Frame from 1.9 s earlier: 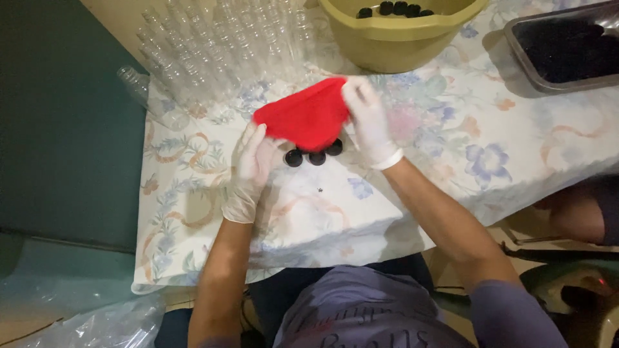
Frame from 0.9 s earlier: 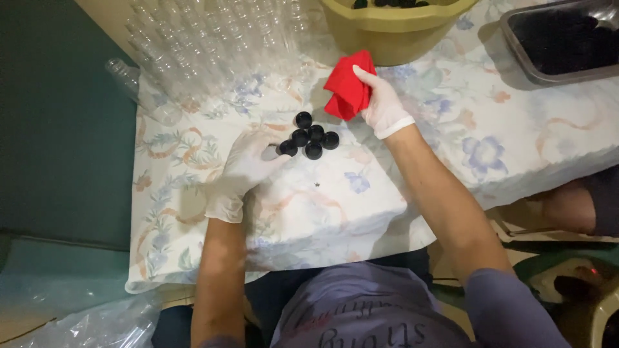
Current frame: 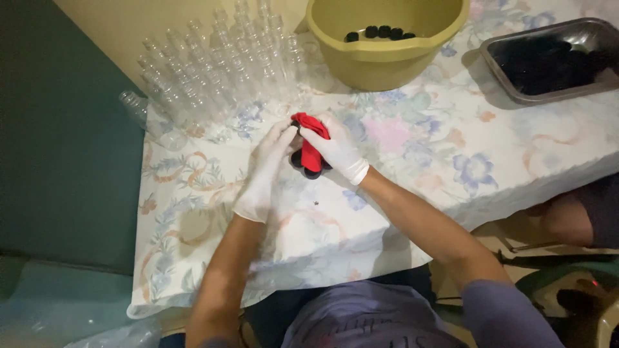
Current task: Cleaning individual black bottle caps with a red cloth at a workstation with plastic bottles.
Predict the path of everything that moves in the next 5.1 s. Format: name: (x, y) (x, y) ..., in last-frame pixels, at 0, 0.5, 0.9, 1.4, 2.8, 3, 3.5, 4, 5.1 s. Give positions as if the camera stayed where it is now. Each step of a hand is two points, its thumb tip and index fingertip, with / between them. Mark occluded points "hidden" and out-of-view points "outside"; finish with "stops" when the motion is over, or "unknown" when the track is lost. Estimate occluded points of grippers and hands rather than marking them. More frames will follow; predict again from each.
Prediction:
red cloth: (311, 141) (310, 157) (304, 161) (305, 161) (308, 154) (307, 154) (313, 157) (307, 157) (314, 152)
black bottle cap: (295, 126) (296, 143) (284, 149) (290, 146) (295, 140) (298, 138) (297, 146) (298, 139) (299, 137)
left hand: (296, 127)/(297, 120) (294, 137)/(297, 133) (283, 128)/(297, 151) (290, 135)/(299, 137) (290, 141)/(297, 131) (302, 142)/(302, 131) (304, 156)/(304, 131) (296, 140)/(300, 132) (308, 149)/(302, 124)
right hand: (298, 130)/(304, 124) (289, 153)/(290, 143) (293, 165)/(294, 151) (295, 157)/(291, 149) (302, 149)/(301, 146) (304, 145)/(302, 147) (309, 136)/(307, 145) (298, 153)/(298, 148) (311, 137)/(310, 138)

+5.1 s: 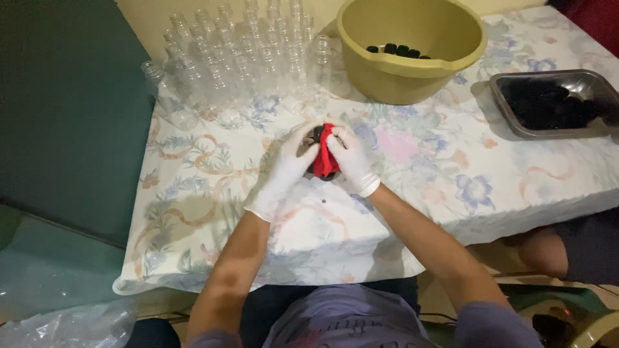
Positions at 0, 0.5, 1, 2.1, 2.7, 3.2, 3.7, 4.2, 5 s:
red cloth: (326, 152) (319, 157) (324, 154) (335, 140) (330, 144) (324, 142) (320, 145) (324, 146) (329, 145)
left hand: (324, 147)/(323, 121) (316, 138)/(319, 130) (322, 148)/(324, 126) (314, 139)/(306, 120) (300, 126)/(307, 118) (315, 136)/(312, 120) (327, 151)/(321, 135) (322, 154)/(322, 140) (327, 160)/(325, 143)
right hand: (326, 137)/(324, 137) (311, 143)/(309, 144) (324, 136)/(319, 139) (347, 122)/(340, 119) (339, 126)/(333, 131) (324, 136)/(321, 125) (316, 141)/(316, 127) (321, 136)/(320, 123) (323, 135)/(320, 123)

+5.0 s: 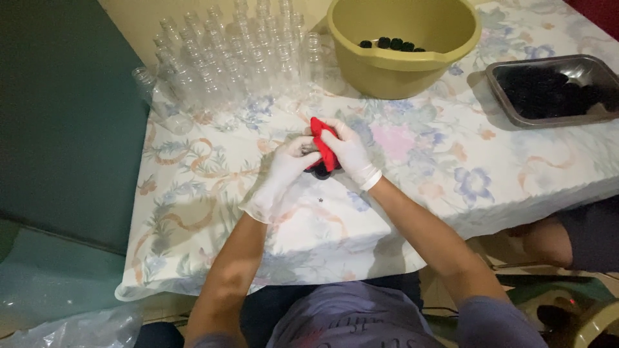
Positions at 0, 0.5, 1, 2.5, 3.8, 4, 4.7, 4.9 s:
left hand: (323, 158)/(320, 142) (325, 156)/(321, 142) (315, 154)/(317, 142) (307, 138)/(308, 133) (310, 146)/(312, 132) (316, 149)/(316, 135) (314, 145)/(315, 133) (311, 146)/(311, 132)
right hand: (317, 134)/(313, 122) (318, 132)/(315, 119) (318, 126)/(314, 117) (304, 143)/(309, 125) (302, 142)/(310, 125) (316, 127)/(316, 127) (310, 130)/(312, 126) (304, 140)/(311, 122)

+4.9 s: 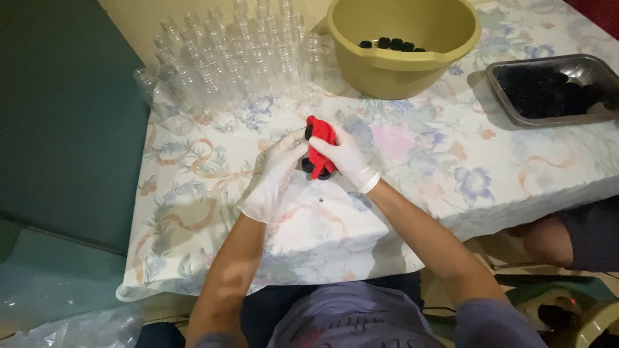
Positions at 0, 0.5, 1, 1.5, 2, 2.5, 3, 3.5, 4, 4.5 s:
black bottle cap: (309, 132) (314, 136) hidden hidden hidden hidden hidden (322, 142) (311, 137) (315, 135)
right hand: (304, 140)/(311, 122) (313, 130)/(316, 120) (311, 141)/(302, 128) (307, 142)/(310, 128) (316, 133)/(313, 126) (317, 130)/(311, 122) (311, 138)/(309, 123) (323, 122)/(319, 112) (315, 128)/(314, 117) (317, 128)/(314, 118)

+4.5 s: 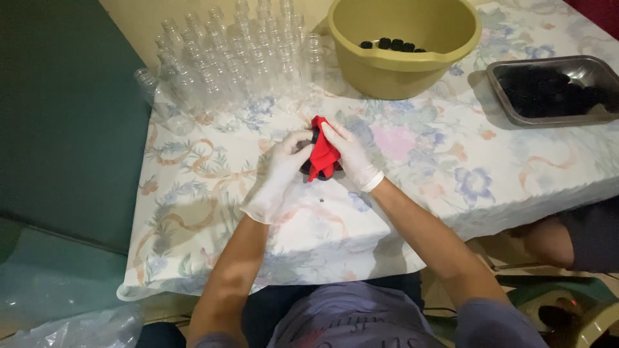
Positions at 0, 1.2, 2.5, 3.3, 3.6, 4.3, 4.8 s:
red cloth: (323, 150) (319, 151) (328, 152) (328, 150) (324, 153) (318, 153) (312, 158)
left hand: (313, 151)/(315, 138) (305, 145)/(310, 142) (324, 157)/(323, 155) (323, 155)/(322, 152) (320, 157)/(316, 155) (310, 142)/(313, 134) (302, 140)/(304, 131)
right hand: (317, 128)/(314, 118) (306, 145)/(310, 128) (318, 130)/(311, 128) (323, 128)/(321, 116) (312, 133)/(310, 121) (311, 137)/(312, 124) (307, 143)/(309, 127)

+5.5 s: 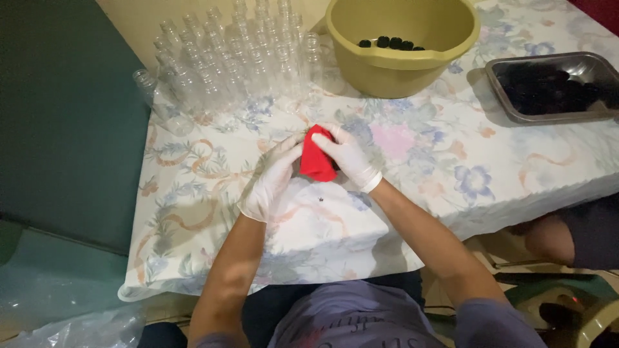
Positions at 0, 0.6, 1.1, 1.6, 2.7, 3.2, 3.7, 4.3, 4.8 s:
left hand: (312, 142)/(314, 137) (317, 147)/(320, 141) (315, 144)/(319, 136) (314, 144)/(313, 137) (310, 146)/(311, 138) (307, 142)/(310, 136) (301, 142)/(303, 135) (304, 143)/(306, 137) (299, 141)/(303, 134)
right hand: (306, 139)/(306, 128) (316, 131)/(311, 131) (311, 139)/(309, 133) (312, 139)/(310, 133) (313, 137)/(308, 132) (314, 134)/(312, 128) (306, 150)/(307, 129) (302, 157)/(303, 133) (314, 140)/(311, 132)

